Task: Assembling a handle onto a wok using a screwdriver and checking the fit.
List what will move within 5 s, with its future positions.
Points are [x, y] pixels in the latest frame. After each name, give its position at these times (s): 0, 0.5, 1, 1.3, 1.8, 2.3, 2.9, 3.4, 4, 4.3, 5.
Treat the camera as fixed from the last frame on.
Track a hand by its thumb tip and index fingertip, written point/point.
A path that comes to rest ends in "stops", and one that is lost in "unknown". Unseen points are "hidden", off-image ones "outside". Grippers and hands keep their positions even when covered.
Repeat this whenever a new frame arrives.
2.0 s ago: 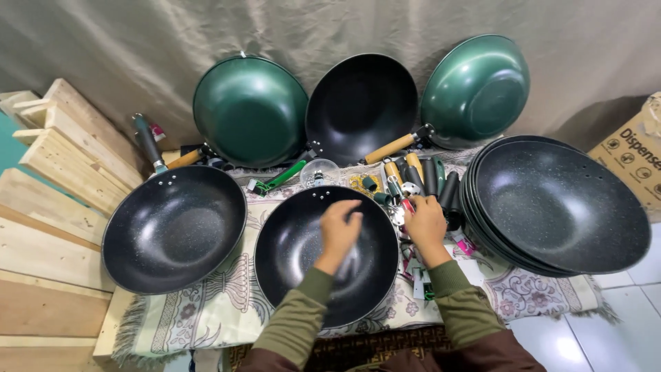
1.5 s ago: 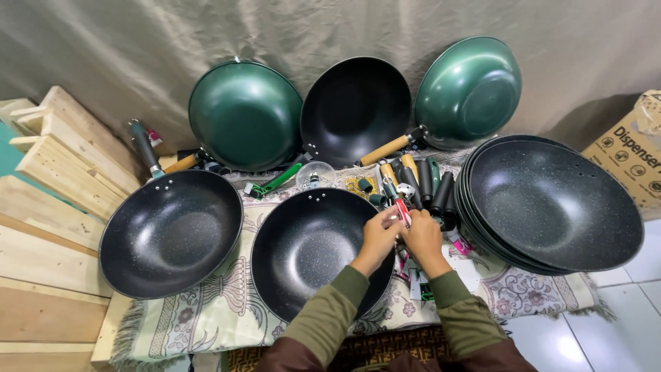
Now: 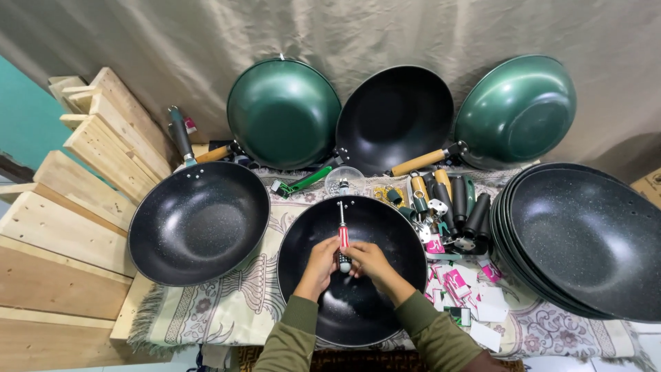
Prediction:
left hand: [339, 238]/[342, 236] [340, 238]/[341, 237] [341, 238]/[341, 236] [335, 237]/[347, 236] [342, 244]/[341, 238] [346, 243]/[337, 235] stops
right hand: [344, 250]/[345, 248] [345, 249]/[345, 249] [342, 251]/[343, 252] [337, 258]/[339, 250] [338, 260]/[340, 246] [340, 262]/[347, 241] [342, 266]/[349, 242] [342, 260]/[347, 244] stops

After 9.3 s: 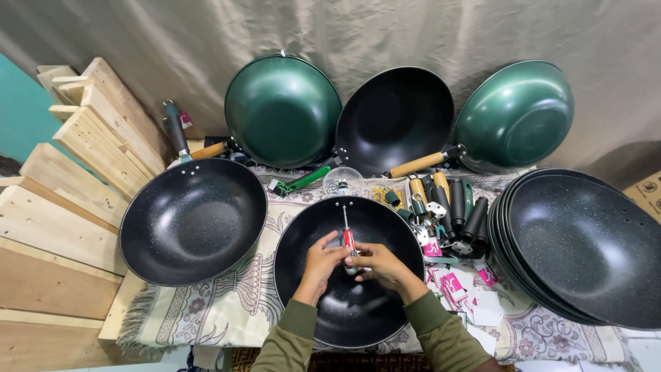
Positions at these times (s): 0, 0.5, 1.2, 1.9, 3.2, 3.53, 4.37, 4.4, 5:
left hand: [351, 249]/[336, 232] [352, 250]/[344, 235] [354, 247]/[345, 234] [357, 250]/[352, 238] [348, 242]/[345, 238] stops

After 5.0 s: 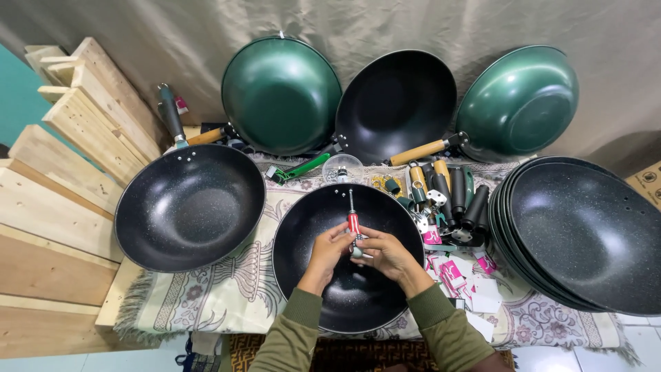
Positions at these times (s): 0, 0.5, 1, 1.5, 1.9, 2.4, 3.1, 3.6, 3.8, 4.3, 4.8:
right hand: [354, 242]/[355, 227] [349, 244]/[352, 227] [349, 244]/[355, 227] [350, 245]/[364, 227] [354, 241]/[357, 226] [351, 239]/[356, 224] [342, 251]/[349, 230] stops

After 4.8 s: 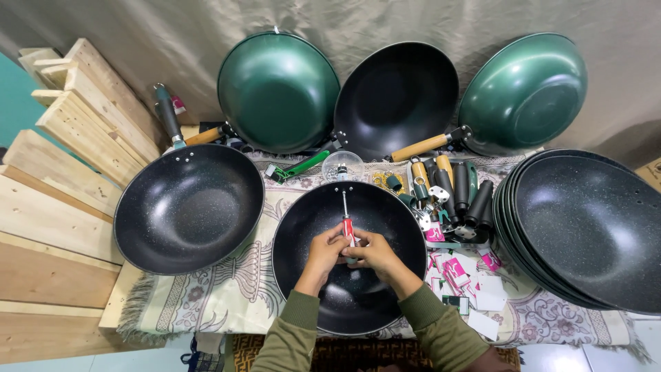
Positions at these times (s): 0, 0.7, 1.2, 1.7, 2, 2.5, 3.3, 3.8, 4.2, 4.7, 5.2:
red and white screwdriver: [348, 228] [350, 226] [350, 226] [351, 224] [350, 223] [349, 223] [430, 196] [440, 200] [438, 198] [435, 204] [436, 203]
left hand: [349, 237]/[340, 223] [353, 238]/[343, 224] [358, 238]/[344, 223] [357, 237]/[344, 218] [353, 231]/[343, 216] [352, 230]/[342, 217] [428, 209]/[424, 191] [439, 214]/[430, 193] [442, 217]/[436, 197] [421, 210]/[407, 189] [410, 253]/[409, 229]
right hand: [341, 251]/[350, 231] [351, 243]/[355, 229] [347, 251]/[353, 232] [347, 250]/[352, 229] [348, 242]/[351, 227] [347, 243]/[351, 226] [423, 220]/[433, 196] [437, 216]/[443, 199] [439, 218]/[445, 198] [429, 221]/[436, 198] [410, 215]/[407, 207]

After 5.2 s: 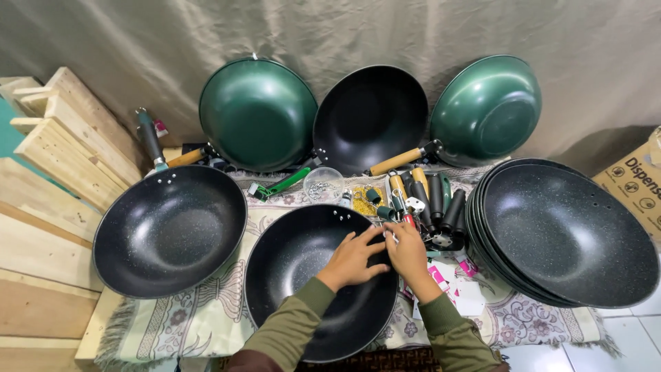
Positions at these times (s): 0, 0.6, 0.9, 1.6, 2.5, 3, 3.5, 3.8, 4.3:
black speckled wok without handle: [321, 283] [313, 286] [311, 284] stops
black wok handle: [453, 211] [453, 211] [453, 211] [453, 211] [453, 206] [454, 204] [455, 204] [450, 208] [395, 213]
left hand: [388, 272]/[386, 248] [352, 227]/[337, 206] [368, 235]/[358, 209] [386, 257]/[380, 212] [431, 225]/[431, 206] [439, 228]/[440, 213] [448, 219]/[439, 215] [452, 227]/[442, 217] [390, 223]/[398, 225]
right hand: [387, 234]/[383, 226] [382, 252]/[381, 242] [380, 251]/[379, 242] [392, 230]/[391, 228] [434, 222]/[440, 205] [442, 219]/[442, 209] [442, 217]/[448, 215] [443, 219]/[440, 219] [391, 239]/[392, 234]

